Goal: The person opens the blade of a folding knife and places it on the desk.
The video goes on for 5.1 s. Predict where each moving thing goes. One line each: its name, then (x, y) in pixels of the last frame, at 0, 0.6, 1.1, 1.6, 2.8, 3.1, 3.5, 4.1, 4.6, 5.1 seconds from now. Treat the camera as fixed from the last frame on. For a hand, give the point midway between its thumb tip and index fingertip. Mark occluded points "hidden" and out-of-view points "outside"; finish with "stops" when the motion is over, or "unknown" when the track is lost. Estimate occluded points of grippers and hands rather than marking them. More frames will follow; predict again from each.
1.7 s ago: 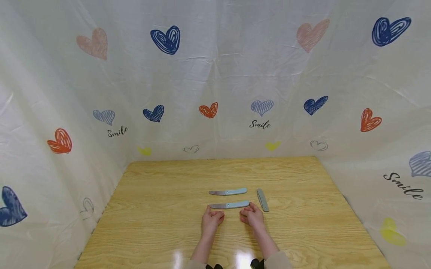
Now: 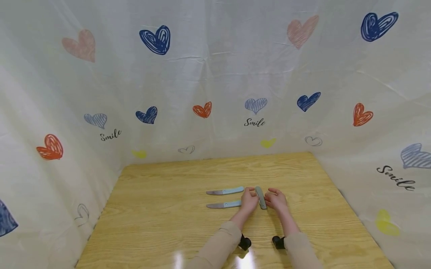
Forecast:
gray-green folding knife: (261, 198) (262, 200) (259, 199) (246, 206) (232, 228) stops
left hand: (256, 196) (258, 197) (253, 196) (243, 202) (228, 223) (228, 223) (227, 222) (226, 220) stops
right hand: (267, 193) (266, 196) (262, 194) (247, 200) (228, 217) (229, 219) (230, 217) (232, 215) (233, 215) (236, 215)

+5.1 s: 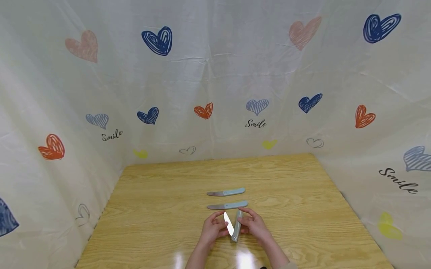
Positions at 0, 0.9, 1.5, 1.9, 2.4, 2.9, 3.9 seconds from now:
left hand: (224, 220) (221, 219) (220, 220) (218, 220) (215, 221) (213, 220) (210, 220)
right hand: (237, 216) (240, 216) (241, 217) (243, 217) (243, 218) (244, 218) (247, 218)

